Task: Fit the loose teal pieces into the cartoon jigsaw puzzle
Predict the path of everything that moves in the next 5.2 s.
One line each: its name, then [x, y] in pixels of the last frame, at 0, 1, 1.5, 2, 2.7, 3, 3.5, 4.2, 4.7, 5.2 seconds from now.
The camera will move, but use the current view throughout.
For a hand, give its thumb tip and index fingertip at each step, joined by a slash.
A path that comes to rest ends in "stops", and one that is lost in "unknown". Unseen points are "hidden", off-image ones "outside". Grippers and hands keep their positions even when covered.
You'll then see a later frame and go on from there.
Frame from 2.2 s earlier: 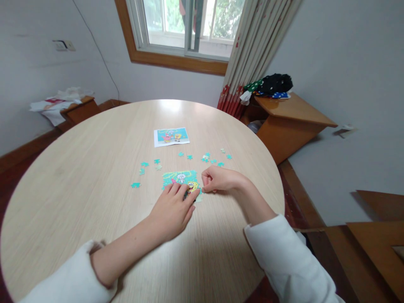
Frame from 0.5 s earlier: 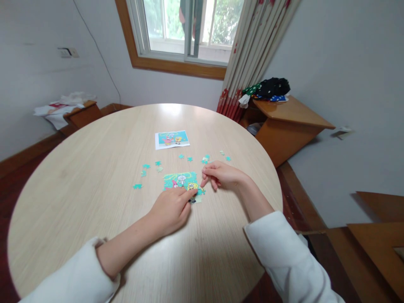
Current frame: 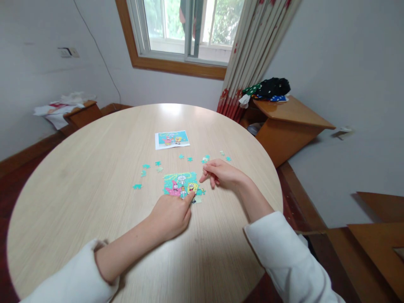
teal puzzle piece: [205, 162] [205, 162] [205, 162] [205, 162] [205, 162] [205, 162] [205, 165] [205, 166] [206, 156] [208, 152]
right hand: [202, 168]/[207, 175] [200, 174]/[205, 182] [202, 169]/[207, 176] [213, 154]/[211, 152] [208, 161]/[206, 158] [206, 164]/[203, 159] [206, 166]/[204, 165] [207, 166]/[206, 166] [207, 158]/[202, 153] [209, 150]/[211, 148]

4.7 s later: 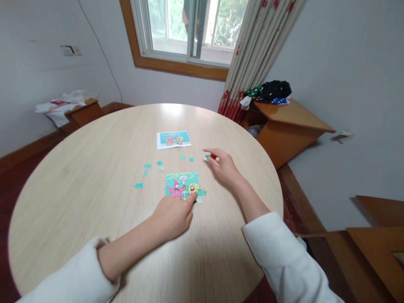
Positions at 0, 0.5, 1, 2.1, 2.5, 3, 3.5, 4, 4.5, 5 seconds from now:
teal puzzle piece: [208, 157] [210, 153] [202, 170] [201, 183] [201, 183] [200, 182] [201, 183] [201, 186] stops
right hand: [208, 159]/[203, 153] [210, 150]/[212, 149] [202, 169]/[203, 165] [200, 188]/[200, 186] [201, 187]/[199, 186] [202, 187]/[199, 183] [202, 187]/[202, 183] [203, 182]/[203, 181] [209, 185]/[202, 191] [208, 182]/[201, 188]

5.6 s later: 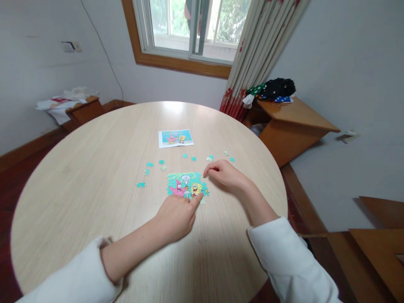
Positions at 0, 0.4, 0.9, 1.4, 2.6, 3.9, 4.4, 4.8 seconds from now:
left hand: [190, 210]/[199, 194] [190, 209]/[199, 195] [189, 206]/[196, 193] [189, 207]/[195, 193] [187, 202]/[194, 191] [175, 171]/[174, 158] [167, 164]/[165, 165] [167, 166]/[165, 169]
right hand: [210, 172]/[203, 179] [209, 176]/[201, 183] [211, 179]/[203, 186] [211, 175]/[201, 180] [211, 175]/[201, 180] [215, 162]/[212, 164] [230, 146]/[228, 145] [227, 153]/[220, 152]

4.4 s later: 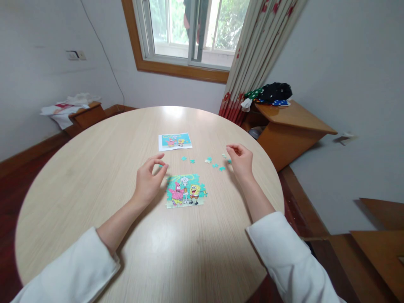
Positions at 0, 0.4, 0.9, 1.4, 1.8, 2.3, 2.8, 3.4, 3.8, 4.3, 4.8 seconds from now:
left hand: [167, 166]/[165, 167] [167, 168]/[165, 171] [167, 170]/[164, 172] [166, 170]/[165, 173] [166, 171]/[165, 174] stops
right hand: [228, 148]/[226, 148] [225, 155]/[218, 154] [222, 161]/[218, 162] [227, 161]/[223, 166] [224, 165]/[220, 165] [229, 166]/[223, 169] [226, 165]/[216, 167] [216, 168]/[218, 169] [221, 161]/[223, 166] [217, 166]/[216, 166] [216, 160]/[212, 160]

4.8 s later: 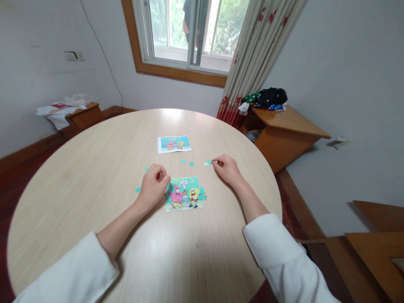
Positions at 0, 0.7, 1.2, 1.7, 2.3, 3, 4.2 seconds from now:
right hand: [215, 163]/[210, 163] [213, 166]/[207, 165] [209, 164]/[205, 166] [210, 165]/[206, 164] [192, 168]/[188, 168] [183, 170]/[183, 164] [223, 158]/[224, 160]

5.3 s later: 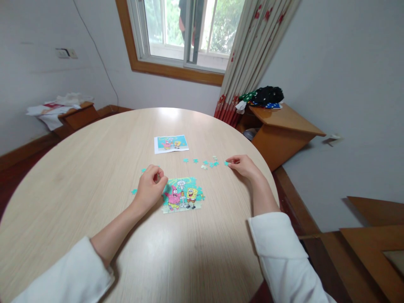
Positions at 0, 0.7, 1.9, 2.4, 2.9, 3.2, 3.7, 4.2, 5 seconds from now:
teal puzzle piece: [227, 163] [226, 163] [217, 159] [207, 167] [206, 163] [205, 163] [203, 163] [203, 166] [203, 166]
left hand: [162, 177]/[161, 181] [162, 177]/[160, 180] [147, 167]/[146, 168] [141, 163]/[139, 165] [121, 154]/[119, 155] [137, 165]/[138, 167] [147, 175]/[159, 168] [149, 176]/[158, 177] [131, 176]/[143, 178]
right hand: [228, 165]/[226, 163] [227, 164]/[228, 166] [219, 161]/[217, 155] [209, 171]/[205, 166] [207, 162]/[206, 158] [206, 160]/[207, 159] [204, 163]/[206, 163] stops

